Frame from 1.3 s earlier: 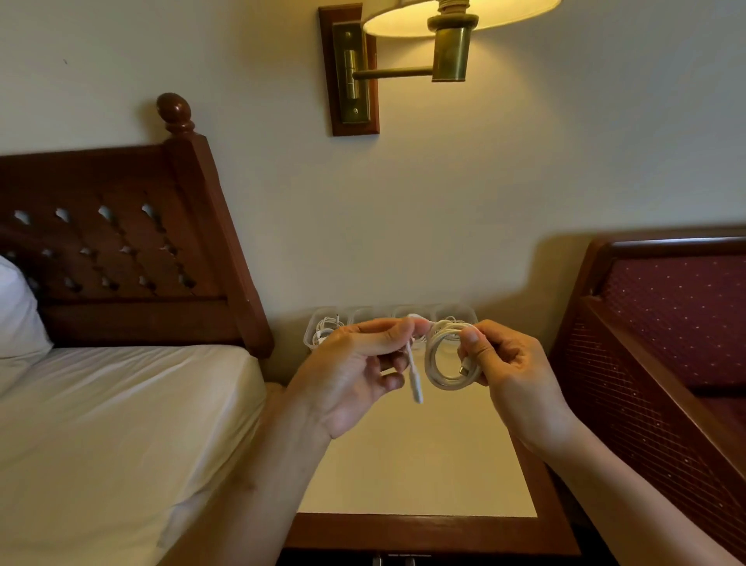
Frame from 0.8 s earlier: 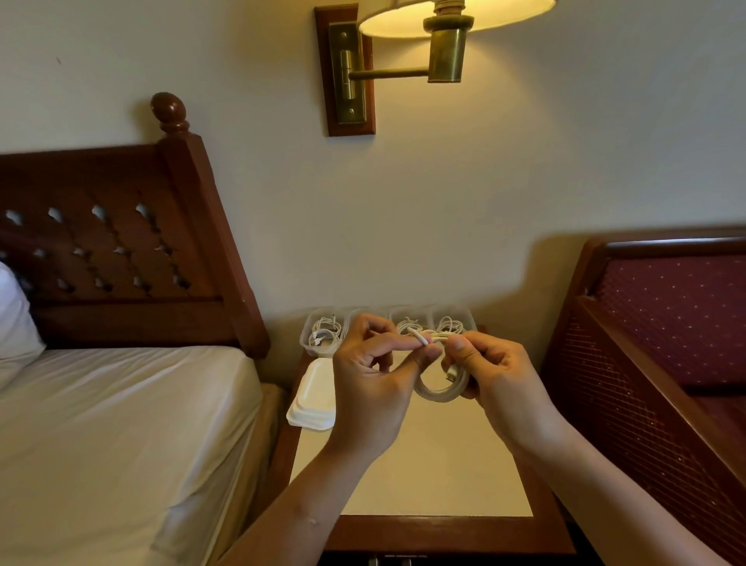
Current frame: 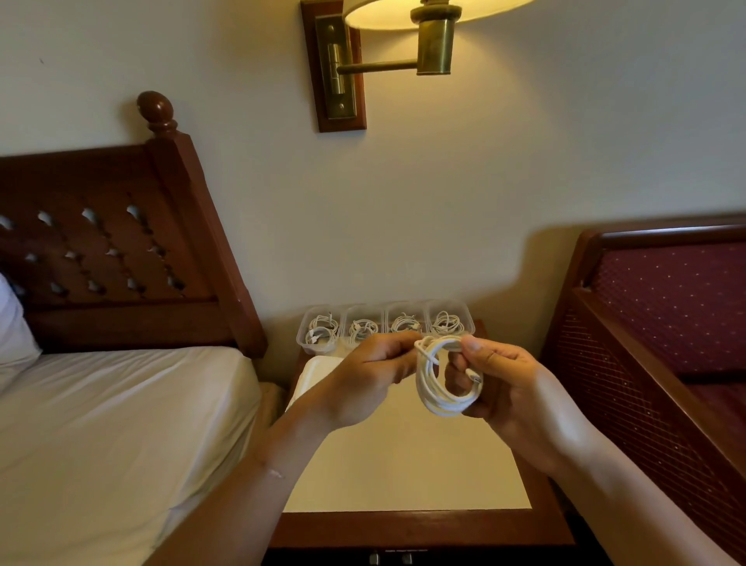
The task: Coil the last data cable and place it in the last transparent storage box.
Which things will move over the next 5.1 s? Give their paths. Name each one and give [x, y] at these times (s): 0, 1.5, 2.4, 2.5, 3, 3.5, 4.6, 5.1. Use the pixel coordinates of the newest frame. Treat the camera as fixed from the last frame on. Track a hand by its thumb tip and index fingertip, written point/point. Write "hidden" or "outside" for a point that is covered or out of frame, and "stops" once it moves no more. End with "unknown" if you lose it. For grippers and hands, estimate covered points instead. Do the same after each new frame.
coiled white data cable: [446, 375] [446, 351] [456, 347] [451, 347] [439, 349] [447, 348] [443, 346] [448, 360]
left hand: [426, 355]/[439, 367] [438, 374]/[455, 356] [398, 324]/[406, 334] [395, 329]/[409, 341] [435, 353]/[435, 357] [434, 348]/[435, 335] [431, 342]/[443, 363] [410, 352]/[423, 369]
right hand: [461, 343]/[451, 377] [466, 316]/[441, 343] [469, 328]/[467, 356] [461, 333]/[459, 353] [448, 329]/[447, 356] [461, 323]/[446, 352] [451, 334]/[458, 308] [472, 344]/[476, 343]

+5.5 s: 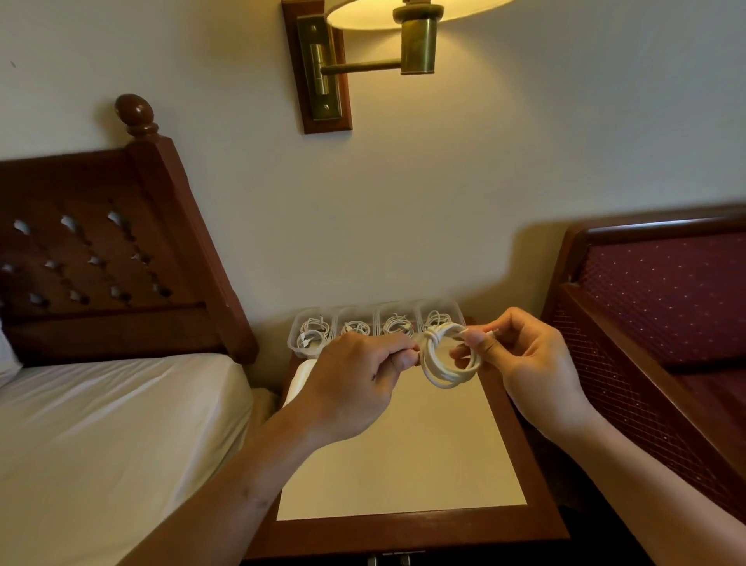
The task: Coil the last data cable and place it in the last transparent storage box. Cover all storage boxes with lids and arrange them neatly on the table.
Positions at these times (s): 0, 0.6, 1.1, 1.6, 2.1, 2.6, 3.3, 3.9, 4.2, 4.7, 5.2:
coiled white data cable: [449, 355] [434, 338] [436, 294] [431, 292] [427, 301] stops
transparent storage box: [441, 316] [441, 316] [441, 316] [441, 316] [441, 316] [441, 316] [434, 312] [435, 325] [436, 326] [437, 340] [442, 342]
white plastic lid: [301, 379] [301, 379] [301, 379] [301, 379] [301, 379] [301, 379] [313, 388] [321, 387] [322, 387] [325, 385] [382, 339]
left hand: [410, 346]/[413, 368] [397, 350]/[407, 364] [409, 372]/[410, 366] [421, 395]/[419, 369] [420, 394]/[418, 370] [420, 394]/[418, 370] [360, 390]/[344, 368] [345, 395]/[325, 371] [350, 404]/[328, 379] [344, 384]/[329, 364] [363, 331]/[369, 328]
right hand: [471, 333]/[474, 340] [453, 349]/[456, 350] [450, 308]/[456, 310] [447, 302]/[450, 300] [448, 316]/[444, 312] [445, 315]/[440, 312] [438, 340]/[441, 336] [442, 358]/[439, 353] [442, 360]/[438, 356] [440, 377]/[435, 373] [463, 352]/[471, 351]

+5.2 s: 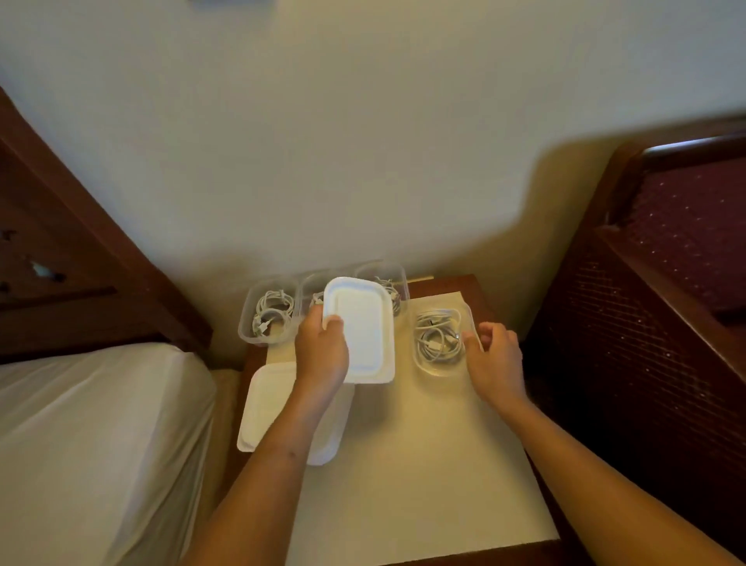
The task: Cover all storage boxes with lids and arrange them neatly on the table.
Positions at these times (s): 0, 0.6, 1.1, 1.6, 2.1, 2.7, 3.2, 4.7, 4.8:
transparent storage box: [443, 335] [441, 370] [440, 369] [437, 371] [442, 379] [442, 375] [444, 300] stops
transparent storage box: [390, 286] [390, 286] [390, 286] [390, 286] [390, 286] [390, 286] [390, 286] [407, 424] [409, 425]
white plastic lid: [359, 330] [435, 344] [437, 344] [436, 346] [440, 356] [445, 353] [442, 288] [439, 280] [439, 280]
white plastic lid: [323, 420] [323, 420] [323, 420] [323, 420] [323, 420] [323, 420] [313, 407] [387, 420] [388, 418]
left hand: [331, 322]/[340, 315] [398, 333]/[398, 328] [406, 336]/[413, 349] [410, 324]/[419, 342] [425, 358]/[423, 318] [416, 357]/[414, 339] [351, 379]/[317, 353] [365, 376]/[367, 377] [370, 372]/[366, 372]
right hand: [468, 332]/[477, 327] [479, 348]/[467, 348] [462, 341]/[473, 313] [438, 348]/[458, 308] [442, 357]/[448, 315] [442, 360]/[448, 329] [427, 300]/[443, 280] [436, 412]/[431, 400] [439, 419]/[432, 405]

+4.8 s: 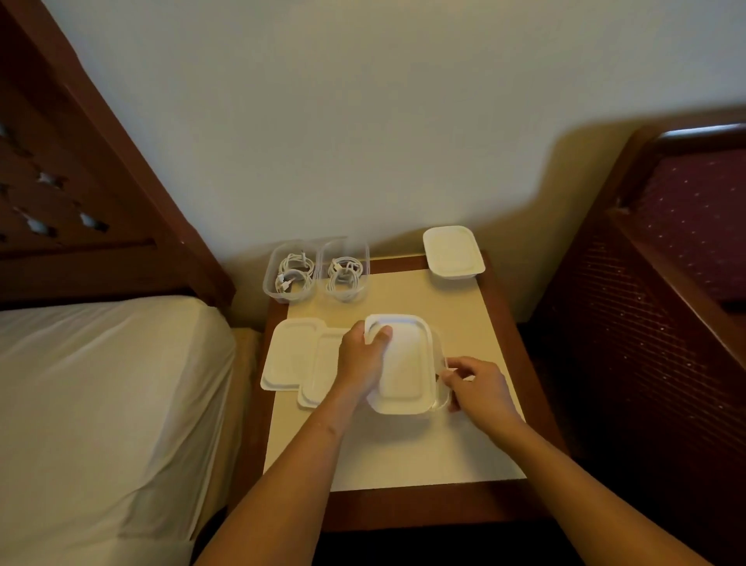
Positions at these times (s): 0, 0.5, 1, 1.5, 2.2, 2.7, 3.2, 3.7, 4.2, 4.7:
transparent storage box: [417, 376] [415, 393] [411, 394] [406, 390] [397, 291] [397, 270] stops
transparent storage box: [344, 270] [344, 270] [344, 270] [344, 270] [344, 270] [344, 270] [347, 300] [394, 377] [397, 387] [395, 393]
white plastic lid: [400, 364] [412, 371] [409, 373] [404, 369] [394, 278] [394, 255] stops
white plastic lid: [324, 369] [324, 369] [324, 369] [324, 369] [334, 354] [334, 350] [296, 342] [384, 360] [392, 365] [391, 371]
left hand: [385, 325]/[381, 327] [399, 335]/[383, 324] [406, 364]/[394, 324] [394, 352]/[391, 322] [363, 359]/[336, 325] [363, 350]/[337, 319] [268, 312]/[310, 314] [363, 341]/[358, 331] [370, 347]/[355, 331] [390, 364]/[381, 323]
right hand: [445, 371]/[439, 360] [448, 371]/[433, 361] [414, 377]/[417, 330] [404, 370]/[409, 330] [372, 299]/[385, 268] [361, 288]/[358, 261] [362, 342]/[355, 323] [409, 416]/[407, 399] [407, 356]/[416, 325] [400, 372]/[401, 327]

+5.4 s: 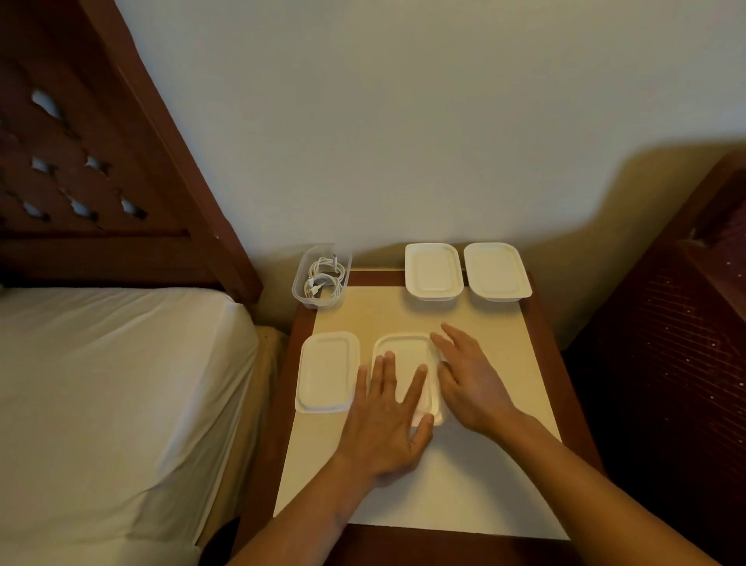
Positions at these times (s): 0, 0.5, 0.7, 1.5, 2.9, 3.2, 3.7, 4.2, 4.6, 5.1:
transparent storage box: [408, 394] [381, 303] [380, 288] stops
transparent storage box: [322, 275] [322, 275] [322, 275] [322, 274] [362, 397] [364, 412] [364, 412] [367, 414] [364, 415] [359, 407]
white plastic lid: [407, 376] [380, 289] [379, 275] stops
white plastic lid: [328, 371] [328, 371] [328, 371] [328, 371] [442, 405] [408, 344] [361, 378] [366, 390] [365, 394] [359, 390]
left hand: [434, 415]/[424, 363] [396, 319]/[386, 277] [394, 305]/[387, 265] [308, 264]/[305, 259] [331, 397]/[333, 404] [311, 364]/[324, 387] [331, 366]/[338, 394] [340, 370]/[337, 389] [357, 378]/[334, 342] [358, 380]/[353, 342]
right hand: [435, 357]/[435, 329] [429, 305]/[425, 271] [427, 298]/[429, 266] [369, 320]/[369, 307] [435, 417]/[472, 357] [429, 343]/[426, 331] [401, 380]/[380, 349] [399, 383]/[402, 355] [372, 390]/[389, 360] [376, 392]/[375, 348]

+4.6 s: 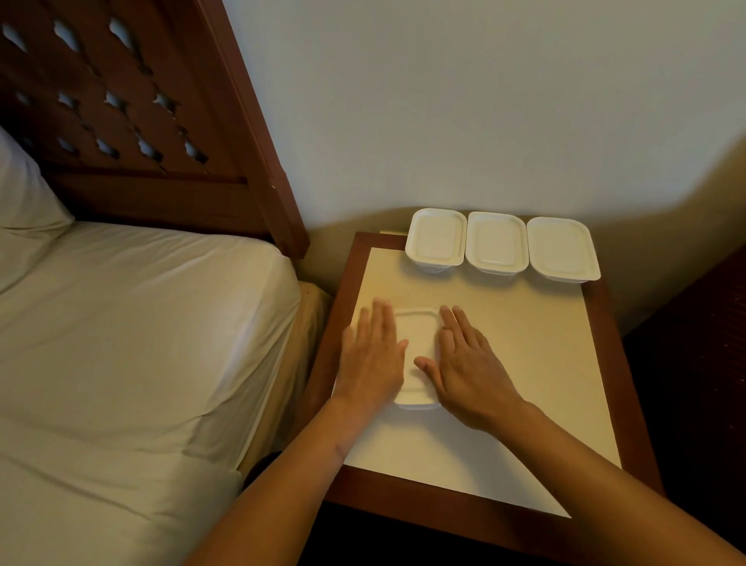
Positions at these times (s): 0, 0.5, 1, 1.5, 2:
transparent storage box: [417, 376] [413, 367] [416, 361] [378, 250] [390, 233]
white plastic lid: [417, 356] [413, 355] [412, 345] [374, 243] [386, 228]
left hand: [404, 340]/[384, 301] [406, 342]/[404, 304] [431, 364]/[414, 340] [394, 262]/[386, 236] [404, 243]/[403, 222]
right hand: [422, 353]/[439, 326] [425, 355]/[426, 312] [475, 298]/[479, 276] [532, 254]/[551, 237] [521, 255]/[541, 232]

